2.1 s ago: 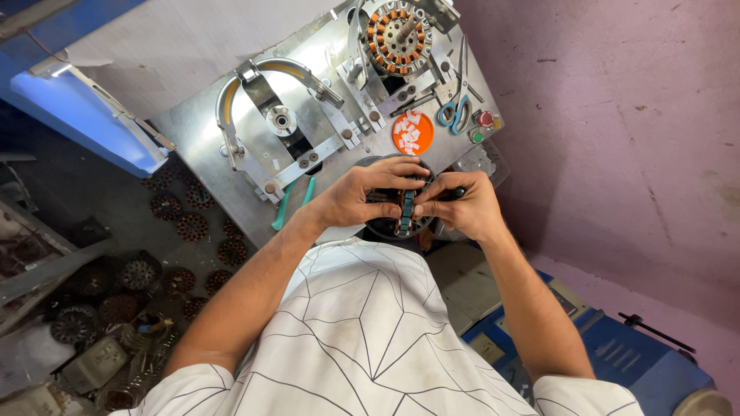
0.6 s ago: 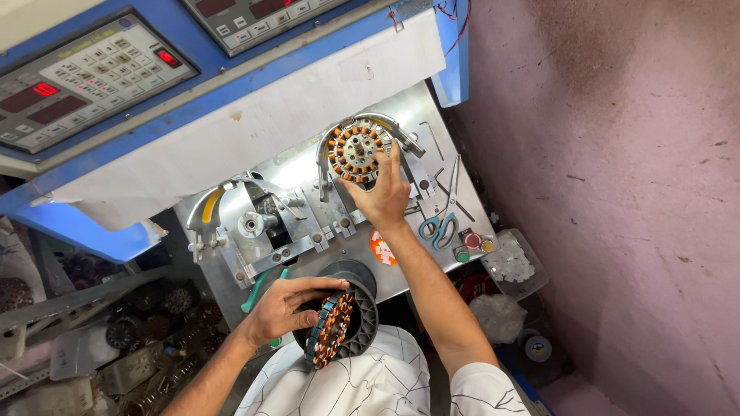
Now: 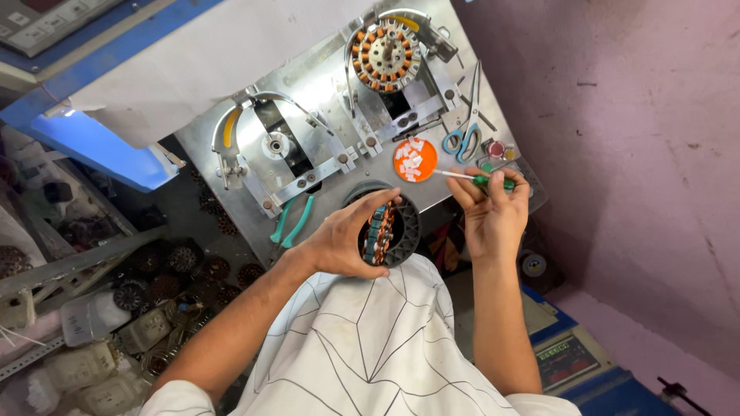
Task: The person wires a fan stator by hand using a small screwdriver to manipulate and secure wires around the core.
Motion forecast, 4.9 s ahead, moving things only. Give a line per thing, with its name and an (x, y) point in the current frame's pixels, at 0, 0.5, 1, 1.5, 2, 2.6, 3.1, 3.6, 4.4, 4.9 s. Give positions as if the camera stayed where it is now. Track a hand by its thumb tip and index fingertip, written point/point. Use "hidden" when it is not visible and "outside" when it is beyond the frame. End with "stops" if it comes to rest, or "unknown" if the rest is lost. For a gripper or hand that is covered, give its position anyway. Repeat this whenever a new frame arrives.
copper-wound fan stator with teal rim: (378, 232) (355, 294) (349, 292) (350, 280) (353, 267) (369, 254) (374, 255) (382, 254) (409, 268) (372, 326)
green-handled screwdriver: (480, 180) (426, 296) (414, 293) (436, 278) (435, 245) (434, 230) (444, 246) (445, 203) (446, 162) (450, 295)
left hand: (384, 278)/(399, 191) (374, 256)/(400, 226) (377, 251)/(393, 236) (376, 247)/(393, 233) (377, 246)/(391, 232) (377, 245)/(390, 230) (376, 248)/(391, 232) (376, 245)/(390, 231) (379, 221)/(379, 204) (399, 267)/(400, 261)
right hand: (492, 174)/(500, 168) (406, 278)/(450, 300) (399, 277)/(422, 314) (408, 259)/(451, 268) (413, 238)/(454, 225) (406, 238)/(442, 218) (413, 247)/(455, 233) (387, 256)/(404, 260) (428, 158)/(438, 156) (416, 270)/(420, 266)

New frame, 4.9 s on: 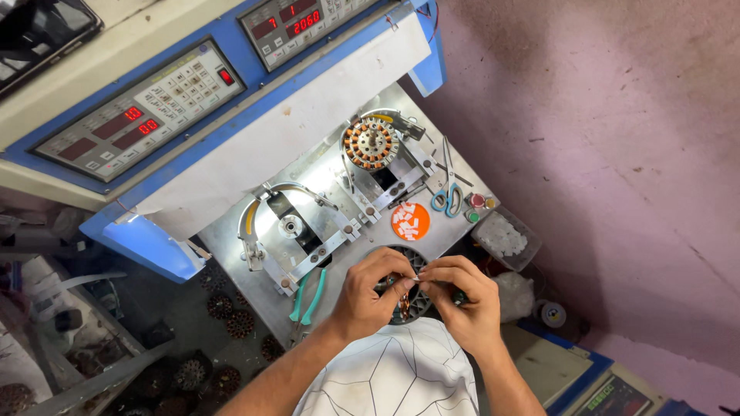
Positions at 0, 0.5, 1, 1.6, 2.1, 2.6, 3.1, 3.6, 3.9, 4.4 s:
copper-wound fan stator with teal rim: (402, 300) (402, 300) (402, 300) (370, 274) (366, 265) (359, 272) (356, 274) (355, 286) (355, 288) (358, 279)
green-handled screwdriver: (458, 297) (451, 350) (435, 329) (438, 319) (429, 323) (436, 311) (444, 299) (450, 288) (446, 283) (448, 280)
small white insulation piece: (416, 278) (411, 327) (405, 306) (409, 290) (407, 287) hidden hidden hidden hidden hidden
left hand: (408, 282)/(408, 276) (405, 330)/(407, 318) (401, 309)/(400, 296) (413, 309)/(409, 256) (393, 290)/(408, 272) (398, 288)/(407, 273) (399, 289)/(407, 273) (394, 302)/(406, 270) stops
right hand: (424, 284)/(426, 277) (417, 330)/(420, 324) (414, 310)/(417, 303) (414, 295)/(417, 291) (409, 296)/(411, 289) (410, 296)/(410, 280) (412, 298)/(412, 281) (419, 294)/(420, 285) stops

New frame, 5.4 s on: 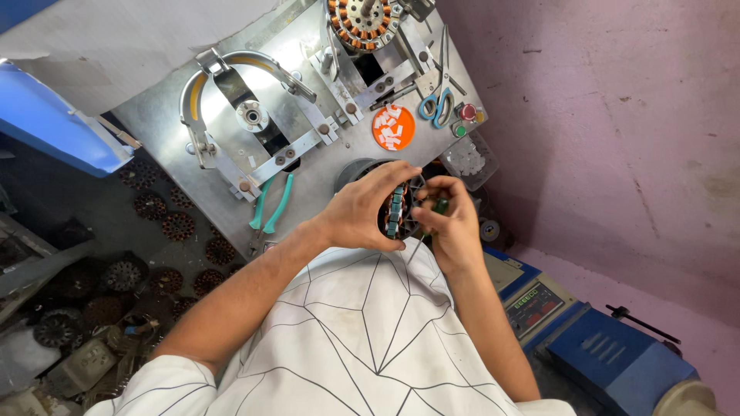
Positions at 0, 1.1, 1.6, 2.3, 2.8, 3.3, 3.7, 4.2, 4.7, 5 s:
copper-wound fan stator with teal rim: (395, 211) (392, 206) (394, 206) (395, 201) (395, 200) (394, 202) (389, 196) (383, 192) (389, 201) (388, 201)
green-handled screwdriver: (437, 210) (415, 225) (444, 200) (475, 205) (460, 168) (429, 186) (452, 130) (411, 133) (429, 176) (446, 197)
left hand: (399, 247)/(416, 167) (388, 204)/(405, 183) (392, 211)/(410, 179) (405, 231)/(417, 156) (405, 227)/(417, 159) (405, 226)/(416, 158) (403, 222)/(415, 154) (397, 224)/(405, 144) (400, 231)/(414, 159) (398, 237)/(400, 167)
right hand: (420, 214)/(434, 186) (407, 220)/(429, 227) (423, 202)/(458, 193) (444, 196)/(504, 187) (431, 175)/(475, 147) (419, 188)/(430, 160) (442, 125)/(441, 115) (403, 137)/(409, 131) (418, 162)/(426, 165) (425, 179)/(432, 177)

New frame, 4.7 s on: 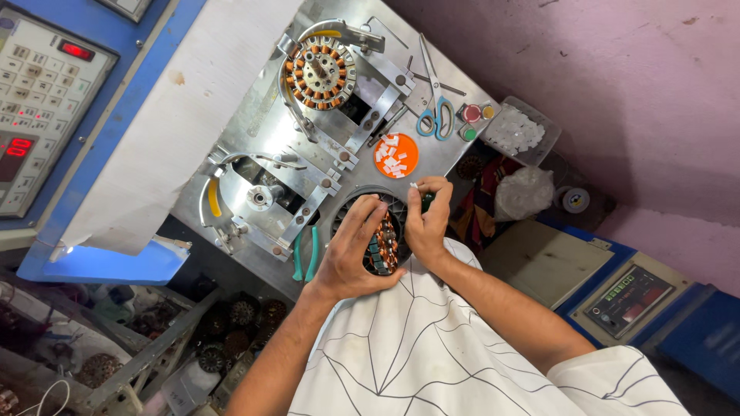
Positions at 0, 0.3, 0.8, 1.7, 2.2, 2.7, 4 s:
copper-wound fan stator with teal rim: (383, 244) (378, 247) (375, 231) stops
green-handled screwdriver: (427, 201) (445, 221) (429, 324) (442, 317) (429, 219) hidden (434, 272)
small white insulation piece: (413, 185) (413, 202) (387, 301) (394, 302) (369, 257) (333, 244) (385, 263)
left hand: (401, 271)/(384, 206) (395, 281)/(369, 220) (381, 302)/(377, 294) (385, 308)/(384, 298) (360, 264)/(356, 260) (326, 255)/(321, 247) (379, 269)/(372, 262)
right hand: (411, 190)/(420, 190) (417, 209)/(424, 206) (398, 300)/(397, 298) (403, 302)/(403, 293) (389, 229)/(388, 198) (321, 129)/(346, 53) (390, 272)/(389, 260)

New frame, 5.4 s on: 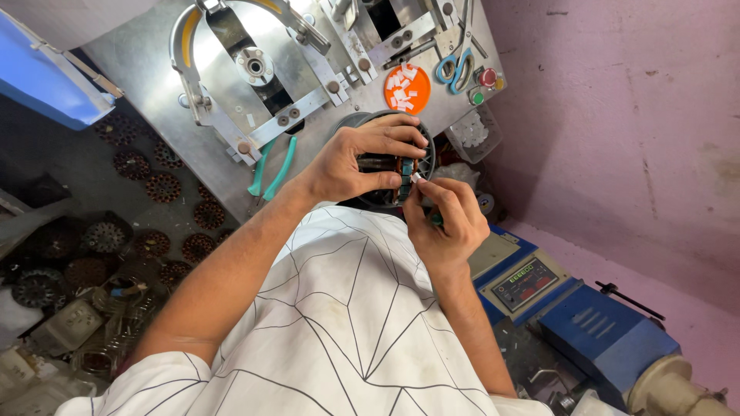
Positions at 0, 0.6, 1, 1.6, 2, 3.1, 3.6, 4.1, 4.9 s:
copper-wound fan stator with teal rim: (407, 171) (401, 181) (399, 184) (398, 184) (399, 185) (403, 187) (405, 188) (407, 185) (402, 178)
green-handled screwdriver: (437, 218) (434, 203) (431, 211) (427, 205) (428, 211) (458, 181) (450, 179) (454, 187) (488, 204)
small white insulation piece: (416, 178) (409, 177) (408, 181) (403, 183) (402, 187) (414, 189) hidden hidden hidden
right hand: (414, 185)/(423, 181) (411, 189)/(414, 180) (412, 192)/(413, 185) (407, 193)/(407, 185) (406, 196)/(407, 188) (418, 189)/(420, 178) (417, 189)/(420, 182) (415, 190)/(424, 183) (475, 199)/(520, 192)

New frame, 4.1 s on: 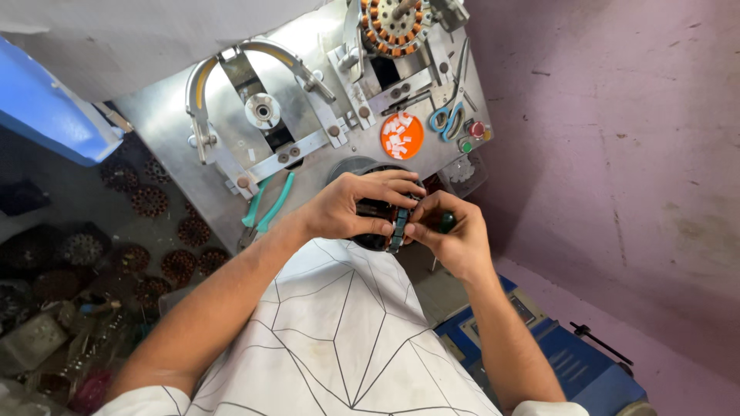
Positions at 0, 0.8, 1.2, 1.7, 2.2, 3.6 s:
green-handled screwdriver: (444, 228) (475, 246) (459, 268) (443, 264) (470, 232) (409, 140)
left hand: (392, 234)/(414, 204) (400, 244)/(431, 177) (398, 228)/(426, 188) (397, 223)/(416, 205) (397, 213)/(418, 200) (389, 217)/(406, 199)
right hand: (407, 229)/(417, 223) (464, 241)/(505, 236) (433, 247)/(488, 274) (427, 244)/(462, 278) (443, 220)/(505, 223) (406, 142)/(407, 138)

